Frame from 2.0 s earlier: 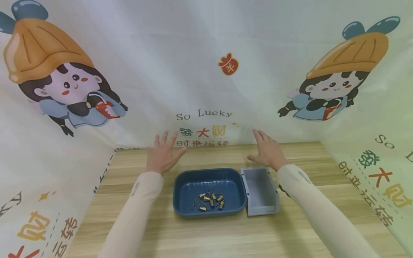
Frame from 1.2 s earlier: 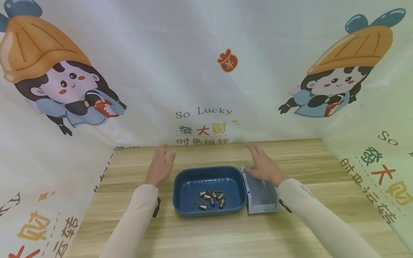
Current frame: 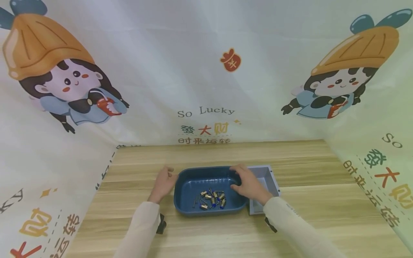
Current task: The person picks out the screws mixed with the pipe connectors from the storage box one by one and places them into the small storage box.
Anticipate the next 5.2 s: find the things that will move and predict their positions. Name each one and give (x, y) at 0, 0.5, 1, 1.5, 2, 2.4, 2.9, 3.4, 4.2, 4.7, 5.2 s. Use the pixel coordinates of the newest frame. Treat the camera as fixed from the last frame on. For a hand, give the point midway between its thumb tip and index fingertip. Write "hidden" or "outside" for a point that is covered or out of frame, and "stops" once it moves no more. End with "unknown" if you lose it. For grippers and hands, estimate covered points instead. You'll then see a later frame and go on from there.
dark metal screw: (219, 191) (219, 191) (219, 191) (219, 191) (219, 191) (219, 191) (219, 191) (218, 192) (219, 189) (219, 187) (223, 183)
left hand: (173, 169) (175, 176) (176, 178) stops
right hand: (224, 174) (220, 178) (217, 182) (215, 183) (217, 185) (216, 186) (217, 188) (218, 189) (218, 187) (217, 185) (219, 180)

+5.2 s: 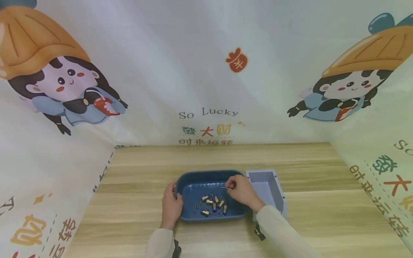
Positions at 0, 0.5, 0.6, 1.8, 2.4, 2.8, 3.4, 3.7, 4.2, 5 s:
dark metal screw: (225, 188) (233, 182) (234, 181) (252, 180) (254, 189) (256, 192) stops
right hand: (221, 184) (228, 179) (231, 178) (248, 178) (248, 184) (248, 185) (248, 183) (248, 181) (246, 175) (233, 174)

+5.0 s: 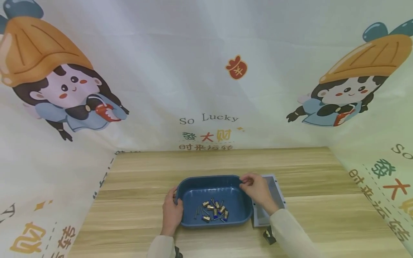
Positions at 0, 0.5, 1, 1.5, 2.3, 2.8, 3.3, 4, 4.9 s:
right hand: (233, 179) (226, 182) (222, 186) (219, 189) (217, 194) stops

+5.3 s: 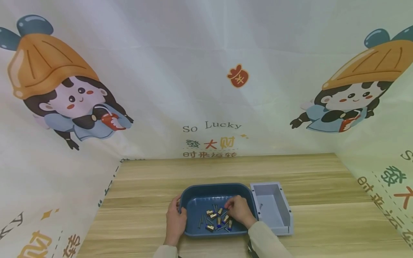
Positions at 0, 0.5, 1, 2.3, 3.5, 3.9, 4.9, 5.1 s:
dark metal screw: (225, 212) (225, 213) (226, 211) (237, 196) (263, 192) (264, 195) (264, 202) (264, 204)
right hand: (221, 205) (221, 205) (224, 203) (234, 190) (258, 188) (259, 190) (257, 194) (256, 194)

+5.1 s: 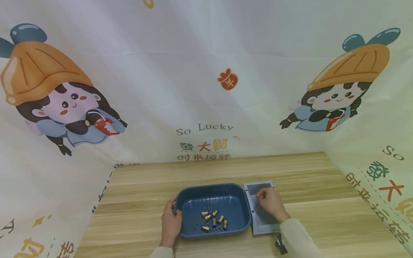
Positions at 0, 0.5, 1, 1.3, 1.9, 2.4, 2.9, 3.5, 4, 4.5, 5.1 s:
right hand: (250, 193) (248, 191) (245, 188) (238, 188) (229, 191) (222, 194) (215, 194) (209, 197) (207, 201) (208, 202) (212, 202)

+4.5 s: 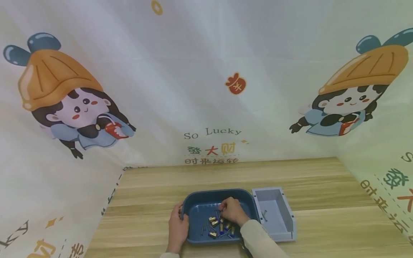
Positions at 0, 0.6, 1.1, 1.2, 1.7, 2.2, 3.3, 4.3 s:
dark metal screw: (219, 214) (221, 216) (221, 215) (222, 214) (223, 211) (227, 207) (240, 200) (256, 197)
right hand: (216, 206) (220, 207) (220, 207) (221, 206) (222, 203) (226, 200) (238, 194) (252, 193)

